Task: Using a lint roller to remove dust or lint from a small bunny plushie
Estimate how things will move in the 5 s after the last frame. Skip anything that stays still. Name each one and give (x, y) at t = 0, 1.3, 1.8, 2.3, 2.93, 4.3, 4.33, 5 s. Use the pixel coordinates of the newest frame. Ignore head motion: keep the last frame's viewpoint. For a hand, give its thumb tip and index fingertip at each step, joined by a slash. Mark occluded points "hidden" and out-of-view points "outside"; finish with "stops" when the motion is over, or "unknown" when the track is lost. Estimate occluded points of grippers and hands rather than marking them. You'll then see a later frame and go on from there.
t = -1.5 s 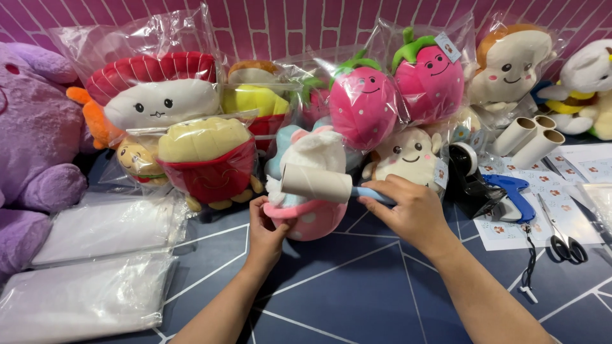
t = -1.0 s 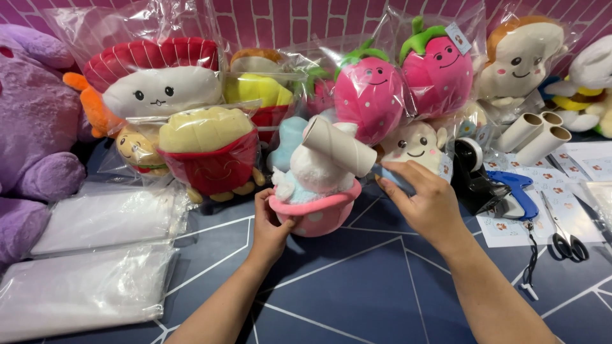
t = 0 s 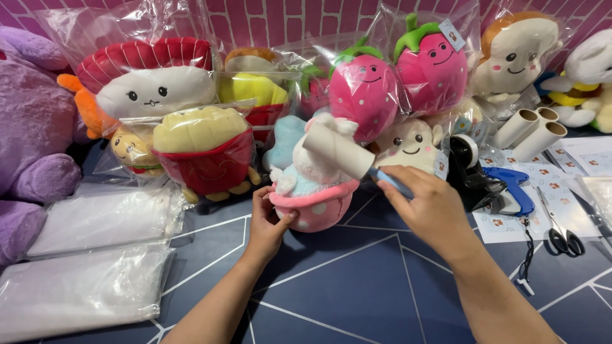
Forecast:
white bunny plush in pink pot: (314, 182) (301, 178) (319, 176) (319, 192) (319, 185) (307, 178) (307, 177) (315, 182)
lint roller with blue handle: (346, 156) (339, 164) (373, 167) (385, 153) (379, 159) (363, 143) (363, 141) (310, 213)
left hand: (297, 211)/(275, 192) (274, 204)/(267, 190) (299, 218)/(275, 200) (295, 213)/(288, 195) (296, 217)/(266, 184) (306, 229)/(273, 178) (306, 230)/(272, 177) (311, 236)/(284, 182)
right hand: (383, 185)/(380, 172) (349, 192)/(349, 180) (348, 209)/(354, 217) (370, 188)/(364, 190) (357, 193)/(354, 196) (380, 174)/(390, 157) (379, 173)/(388, 156) (351, 228)/(342, 220)

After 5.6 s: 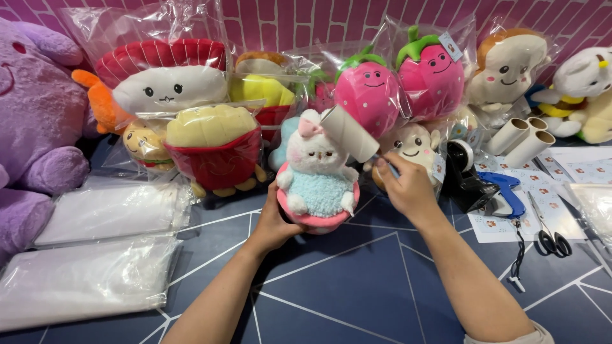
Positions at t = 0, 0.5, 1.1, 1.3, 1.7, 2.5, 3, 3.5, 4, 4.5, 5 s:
lint roller with blue handle: (356, 140) (325, 198) (353, 146) (331, 187) (329, 217) (327, 190) (360, 144) (336, 185) (350, 151) (321, 207) (320, 181)
right hand: (379, 162)/(375, 164) (357, 201)/(351, 201) (380, 168)/(374, 149) (360, 193)/(354, 188) (363, 215)/(357, 212) (360, 196)/(352, 193) (387, 163)/(381, 159) (362, 191)/(359, 190) (382, 175)/(379, 158) (358, 211)/(347, 203) (353, 195)/(347, 185)

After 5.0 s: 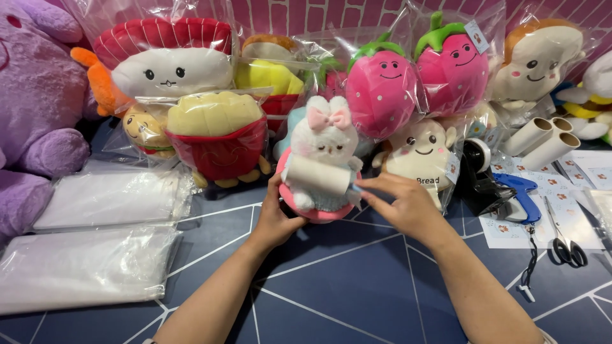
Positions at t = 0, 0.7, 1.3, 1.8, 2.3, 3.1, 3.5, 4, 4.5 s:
lint roller with blue handle: (327, 178) (349, 143) (343, 149) (316, 181) (313, 179) (335, 195) (361, 166) (340, 207) (359, 145)
left hand: (311, 215)/(291, 174) (314, 214)/(271, 157) (321, 221)/(291, 165) (320, 219)/(294, 168) (320, 223)/(299, 176) (307, 219)/(290, 166) (302, 213)/(288, 165) (304, 211)/(292, 160) (302, 219)/(294, 170)
right hand: (362, 195)/(355, 184) (376, 173)/(374, 161) (376, 185)/(371, 173) (353, 203)/(347, 194) (346, 205)/(340, 193) (361, 203)/(374, 212) (384, 177)/(390, 192) (370, 209)/(363, 214) (377, 172)/(374, 186)

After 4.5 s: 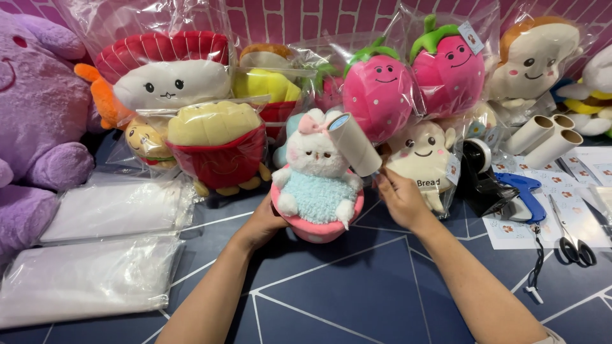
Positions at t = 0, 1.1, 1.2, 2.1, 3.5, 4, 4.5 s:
white bunny plush in pink pot: (317, 179) (305, 183) (305, 183) (298, 193) (288, 208) (292, 204) (297, 197)
lint roller with blue handle: (359, 151) (353, 172) (354, 188) (353, 174) (341, 210) (342, 222) (321, 228)
left hand: (303, 225)/(294, 177) (274, 194)/(295, 186) (274, 193)/(294, 185) (253, 223)/(267, 216) (261, 233)/(270, 231) stops
right hand: (378, 177)/(375, 191) (373, 188)/(380, 209) (379, 189)/(381, 202) (376, 184)/(379, 196) (368, 217)/(361, 211) (366, 223)/(363, 221) (348, 225)/(371, 243)

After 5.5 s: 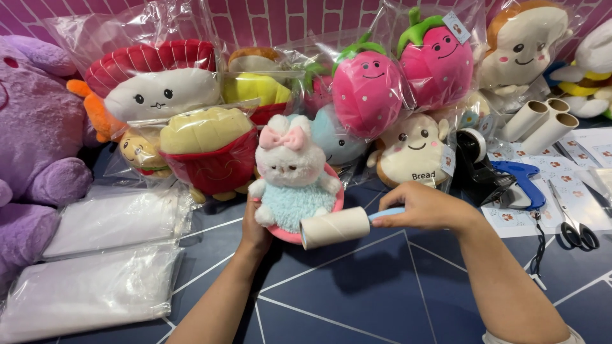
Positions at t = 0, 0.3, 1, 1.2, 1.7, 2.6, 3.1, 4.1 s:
white bunny plush in pink pot: (294, 183) (299, 171) (300, 174) (300, 172) (309, 171) (304, 174) (303, 170) (302, 176)
lint roller with blue handle: (344, 226) (347, 175) (332, 243) (342, 178) (328, 224) (363, 174) (324, 219) (354, 180)
left hand: (258, 189)/(276, 201) (269, 194)/(259, 169) (263, 193)/(264, 172) (269, 202)/(265, 170) (310, 229)/(263, 168) (293, 215)/(271, 170) (291, 212)/(271, 172) (283, 216)/(272, 171)
right hand: (378, 220)/(380, 223) (374, 184)/(369, 182) (369, 237)/(358, 233) (373, 190)/(365, 189) (361, 222)/(351, 220) (382, 200)/(375, 213) (352, 236)/(347, 234) (375, 208)/(368, 203)

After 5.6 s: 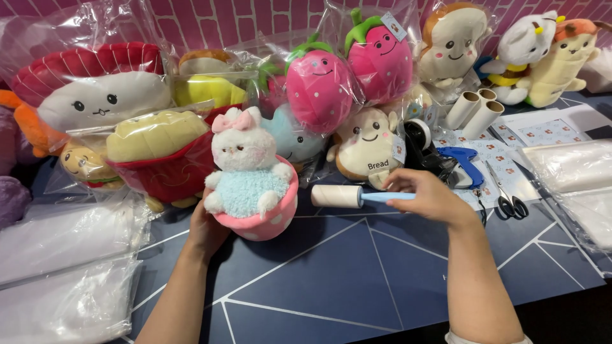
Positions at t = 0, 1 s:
lint roller with blue handle: (348, 197) (430, 184)
left hand: (213, 193)/(221, 169) (226, 192)/(230, 175)
right hand: (390, 202)/(383, 188) (470, 153)/(469, 149)

